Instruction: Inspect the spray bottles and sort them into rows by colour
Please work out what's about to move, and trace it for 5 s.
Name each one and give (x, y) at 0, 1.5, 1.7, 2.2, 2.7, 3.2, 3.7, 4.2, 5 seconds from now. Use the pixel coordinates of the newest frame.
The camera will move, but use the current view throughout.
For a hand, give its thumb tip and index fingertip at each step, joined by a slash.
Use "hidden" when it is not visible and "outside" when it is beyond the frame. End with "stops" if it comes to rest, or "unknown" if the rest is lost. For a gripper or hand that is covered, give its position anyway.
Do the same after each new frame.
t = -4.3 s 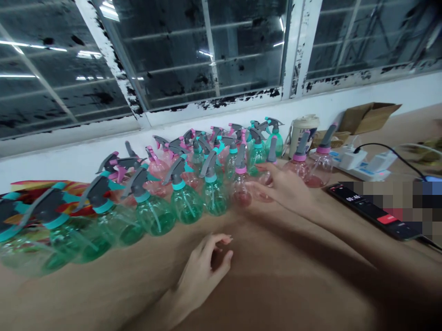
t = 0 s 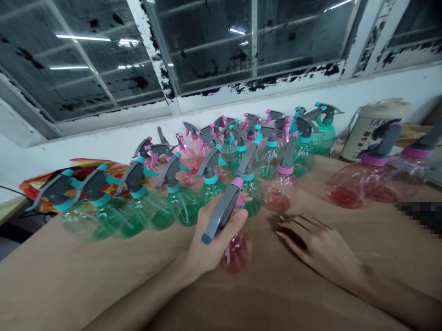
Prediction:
left hand: (243, 211)/(247, 198) (240, 214)/(247, 203) (241, 214)/(247, 201) (241, 212)/(245, 210) (241, 212)/(246, 207) (243, 215)/(249, 203) (243, 216)/(249, 204) (238, 215)/(241, 224) (242, 215)/(250, 204)

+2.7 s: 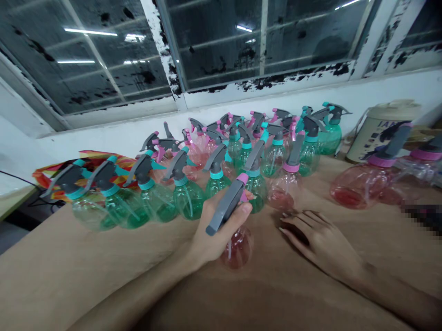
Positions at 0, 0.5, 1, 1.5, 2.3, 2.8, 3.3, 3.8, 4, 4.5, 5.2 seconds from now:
pink spray bottle with grey trigger: (234, 234) (235, 235) (235, 234) (234, 237) (235, 235) (235, 235) (234, 234) (236, 235) (245, 241) (319, 231) (326, 179)
left hand: (247, 205)/(251, 201) (248, 208)/(254, 197) (248, 209)/(254, 198) (244, 208)/(246, 216) (247, 208)/(255, 197) (248, 207)/(254, 200) (248, 204)/(251, 204) (252, 208)/(249, 204) (260, 218)/(256, 201) (252, 229)/(252, 210) (254, 244)/(259, 239)
right hand: (288, 231)/(282, 224) (287, 232)/(280, 223) (288, 232)/(279, 223) (287, 231)/(284, 217) (287, 231)/(284, 217) (288, 231)/(284, 217) (287, 231)/(283, 218) (266, 261)/(264, 222) (237, 283)/(245, 219) (307, 255)/(310, 217) (318, 189)/(329, 171)

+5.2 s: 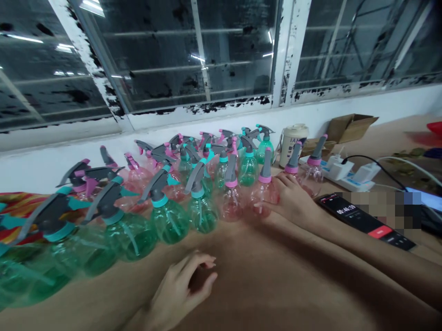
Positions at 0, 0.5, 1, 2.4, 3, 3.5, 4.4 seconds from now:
pink spray bottle with grey trigger: (288, 178) (288, 178) (287, 184) (174, 300) (170, 300) stops
left hand: (208, 274)/(212, 267) (209, 274)/(213, 266) (212, 272)/(215, 267) (184, 265)/(194, 241) (186, 262)/(189, 258) (185, 261)/(193, 253) (185, 267)/(194, 252)
right hand: (258, 201)/(264, 184) (290, 185)/(293, 175) (283, 178)/(293, 176) (205, 318)/(206, 253) (223, 284)/(219, 252) (224, 267)/(223, 245) (228, 264)/(223, 249)

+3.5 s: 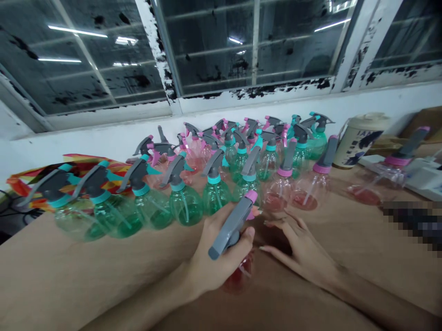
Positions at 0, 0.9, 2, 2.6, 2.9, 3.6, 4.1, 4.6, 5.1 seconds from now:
left hand: (248, 229)/(254, 223) (247, 234)/(256, 223) (246, 227)/(249, 225) (246, 227)/(244, 230) (248, 225)/(248, 223) (245, 225)/(255, 210) (244, 226)/(255, 213) (250, 224)/(252, 223) (250, 223)/(253, 217)
right hand: (267, 246)/(267, 227) (270, 244)/(265, 231) (269, 254)/(260, 232) stops

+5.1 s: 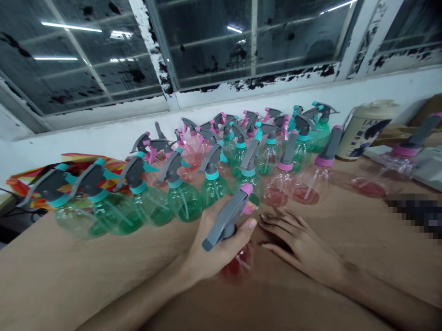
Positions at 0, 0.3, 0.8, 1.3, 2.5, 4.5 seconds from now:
pink spray bottle with grey trigger: (234, 248) (235, 248) (235, 249) (234, 252) (368, 226) (351, 176)
pink spray bottle with grey trigger: (387, 170) (387, 170) (387, 170) (387, 170) (387, 170) (410, 157)
left hand: (248, 219)/(251, 214) (239, 226)/(249, 217) (242, 223)/(245, 219) (248, 222)/(248, 223) (309, 259)/(304, 215) (264, 238)/(266, 225)
right hand: (268, 248)/(260, 228) (268, 248)/(260, 228) (268, 248)/(261, 228) (267, 246)/(258, 227) (374, 249)/(366, 206) (430, 138)/(428, 139)

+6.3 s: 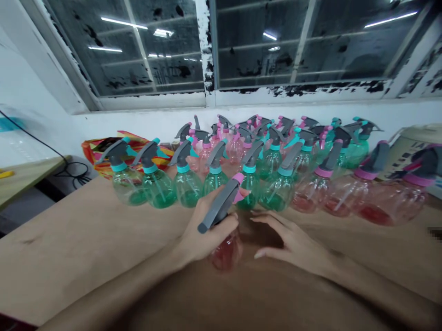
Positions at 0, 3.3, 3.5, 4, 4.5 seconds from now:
pink spray bottle with grey trigger: (223, 237) (244, 218) (244, 219) (245, 217) (247, 216)
left hand: (232, 215)/(241, 205) (251, 205)/(250, 201) (251, 202)/(249, 203) unknown
right hand: (257, 256)/(251, 223) (268, 254)/(259, 228) stops

